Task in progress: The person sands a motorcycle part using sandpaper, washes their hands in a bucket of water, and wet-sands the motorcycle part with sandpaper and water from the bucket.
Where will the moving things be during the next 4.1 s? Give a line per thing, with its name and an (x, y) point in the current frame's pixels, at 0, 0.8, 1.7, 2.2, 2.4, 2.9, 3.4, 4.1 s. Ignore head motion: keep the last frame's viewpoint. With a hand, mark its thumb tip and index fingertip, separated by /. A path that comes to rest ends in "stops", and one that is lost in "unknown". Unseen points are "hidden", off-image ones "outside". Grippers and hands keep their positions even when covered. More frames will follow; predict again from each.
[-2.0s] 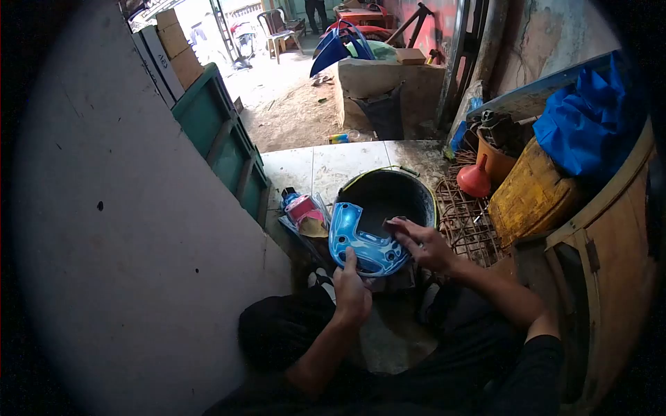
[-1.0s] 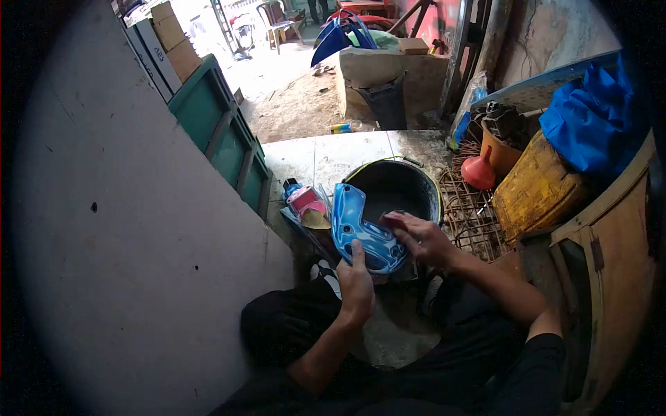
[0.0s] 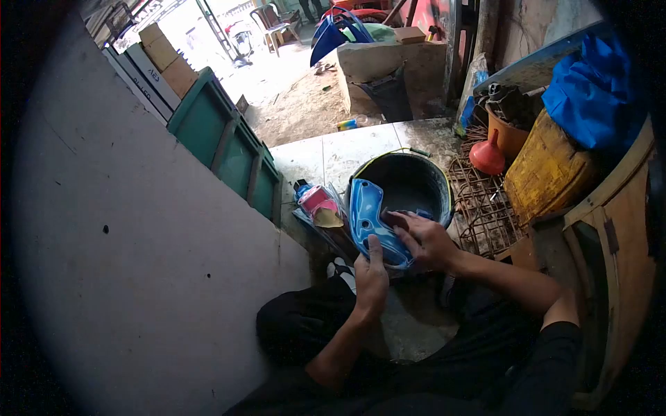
reddish-brown sandpaper piece: (389, 217) (386, 232) (400, 221) (386, 231) (396, 224) (399, 217) (394, 232) (397, 222)
left hand: (371, 237)/(390, 242) (373, 236)/(392, 247) (386, 240)/(399, 245) (375, 235)/(393, 241) (381, 241)/(395, 247) (385, 240)/(397, 251) (384, 240)/(395, 248) (392, 243)/(400, 251)
right hand: (398, 237)/(388, 218) (396, 243)/(389, 223) (401, 229)/(398, 227) (396, 238)/(389, 219) (398, 234)/(392, 222) (399, 227)/(399, 231) (395, 237)/(392, 242) (395, 228)/(401, 245)

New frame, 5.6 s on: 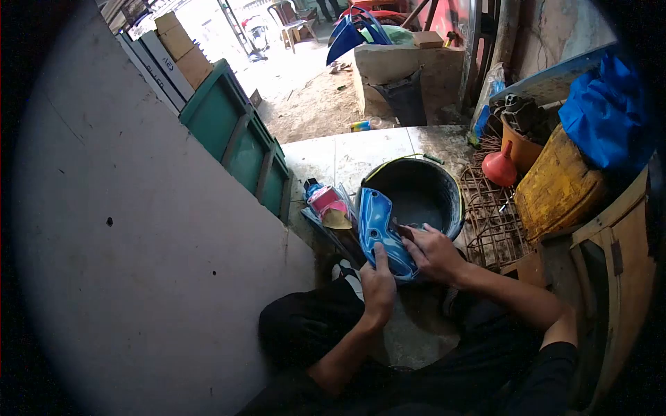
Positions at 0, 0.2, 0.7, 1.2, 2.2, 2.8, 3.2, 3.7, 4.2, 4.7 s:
left hand: (378, 242)/(389, 250) (373, 242)/(388, 251) (384, 244)/(396, 262) (383, 243)/(396, 263) (390, 248)/(396, 258) (389, 248)/(394, 254) (388, 248)/(393, 253) (392, 250)/(398, 256) (392, 249)/(404, 265) (391, 250)/(400, 260)
right hand: (406, 243)/(401, 227) (404, 246)/(398, 228) (407, 246)/(406, 235) (407, 244)/(403, 238) (407, 238)/(407, 237) (407, 245)/(408, 248) (406, 243)/(402, 242) (408, 242)/(408, 255) stops

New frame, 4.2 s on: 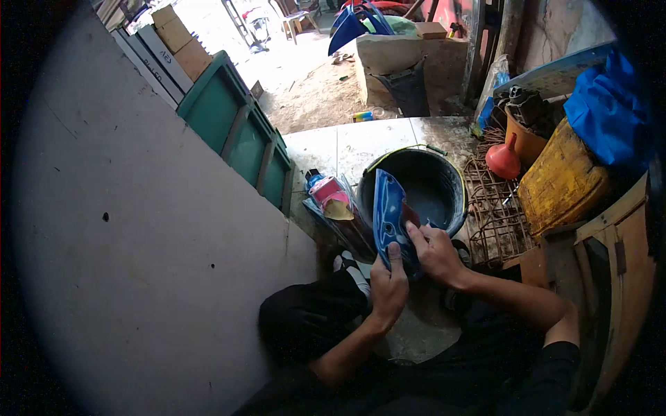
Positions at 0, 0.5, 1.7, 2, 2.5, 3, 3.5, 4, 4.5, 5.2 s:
blue U-shaped motorcycle cover: (391, 224) (385, 219) (378, 223) (381, 227) (373, 229) (367, 227) (367, 228) (370, 229) (381, 221) (400, 216)
reddish-brown sandpaper piece: (411, 217) (403, 224) (388, 244) (379, 251) (385, 252) (397, 229) (399, 216) (419, 201) (426, 194) hidden
left hand: (393, 241)/(404, 258) (392, 242)/(401, 252) (367, 236)/(389, 238) (350, 235)/(377, 233) (338, 235)/(360, 231) (335, 234)/(356, 229) (333, 234)/(354, 225) (331, 235)/(348, 225) (355, 220)/(370, 219) (403, 215)/(390, 210)
right hand: (411, 228)/(410, 245) (408, 231)/(408, 247) (396, 259)/(386, 237) (394, 269)/(377, 249) (401, 267)/(382, 252) (406, 248)/(389, 235) (406, 240)/(391, 220) (422, 222)/(411, 200) (428, 204)/(428, 210) (425, 202)/(429, 203)

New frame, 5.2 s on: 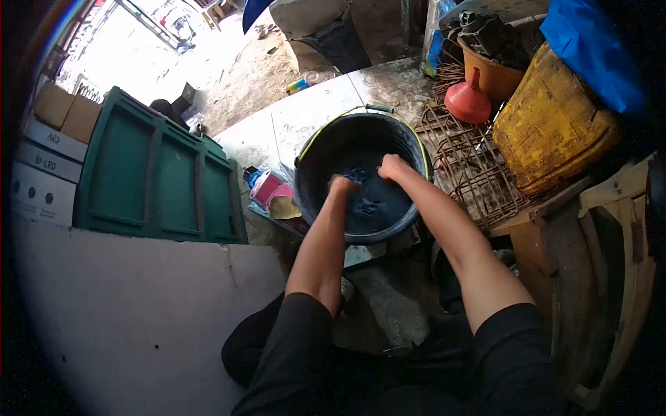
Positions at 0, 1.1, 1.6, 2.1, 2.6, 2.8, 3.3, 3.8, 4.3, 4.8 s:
blue U-shaped motorcycle cover: (360, 189) (353, 195) (358, 192) (367, 195) (352, 183) (359, 175) (349, 174) (351, 178) (361, 190) (371, 200)
left hand: (362, 188)/(347, 185) (355, 180)/(350, 181) (346, 165)/(349, 170) (360, 168)/(345, 176) (374, 170)/(364, 184) (371, 172)/(367, 184) (353, 173)/(361, 177) (357, 164)/(349, 182) (351, 186)/(358, 200) (362, 205)/(354, 201)
right hand: (381, 172)/(387, 171) (355, 179)/(359, 181) (355, 160)/(361, 158) (364, 161)/(367, 169) (360, 168)/(357, 176) (369, 164)/(369, 171) (354, 165)/(354, 168) (353, 169)/(352, 173) (349, 187)/(353, 187) (366, 186)/(372, 184)

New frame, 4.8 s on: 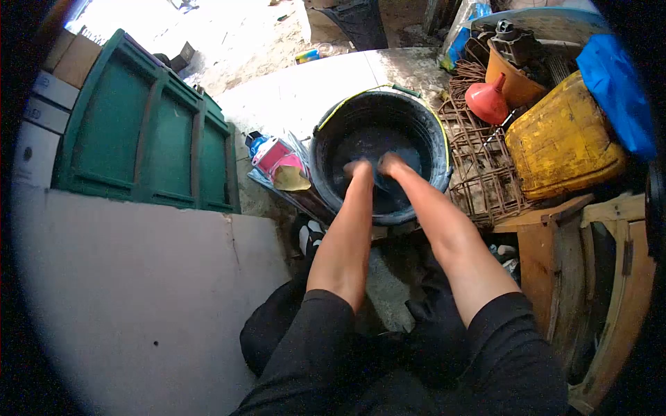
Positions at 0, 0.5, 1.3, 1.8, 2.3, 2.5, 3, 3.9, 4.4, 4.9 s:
blue U-shaped motorcycle cover: (378, 181) (366, 151) (366, 165) (345, 169) (361, 176) (362, 171) (370, 162) stops
reddish-brown sandpaper piece: hidden (391, 136) (406, 164) (422, 154) (424, 158) (424, 155) (415, 153) (422, 141) (412, 157) (414, 153)
left hand: (368, 184)/(360, 179) (357, 141)/(356, 140) (352, 166)/(343, 149) (326, 154)/(326, 152) (330, 155)/(337, 153) (334, 133)/(347, 145) (340, 126)/(361, 136) (340, 120)/(369, 134) stops
right hand: (375, 166)/(380, 165) (389, 135)/(392, 136) (404, 158)/(399, 155) (429, 145)/(420, 140) (418, 162)/(415, 143) (419, 165)/(413, 141) (431, 167)/(422, 154) (445, 160)/(435, 144) (438, 167)/(424, 153) (436, 168)/(424, 157)

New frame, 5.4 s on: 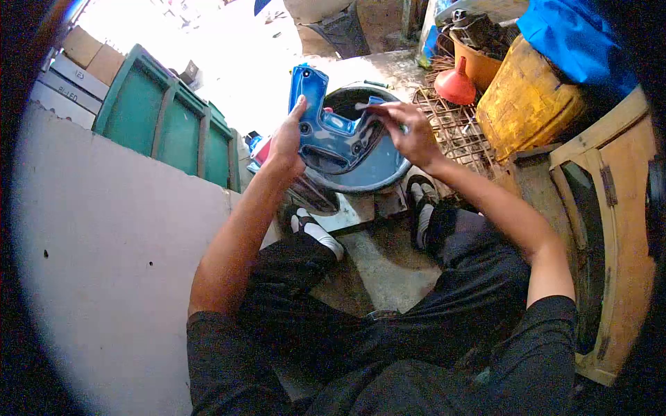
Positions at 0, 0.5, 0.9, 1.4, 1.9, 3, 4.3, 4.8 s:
reddish-brown sandpaper piece: (370, 108) (366, 115) (375, 106) (385, 97) (366, 105) (360, 120) (362, 124) (374, 121)
right hand: (385, 118)/(376, 107) (387, 123)/(375, 113) (398, 124)/(385, 108) (401, 114)/(393, 100) (391, 120)/(380, 105) (393, 128)/(374, 119) (390, 135)/(375, 123) (395, 130)/(378, 121)

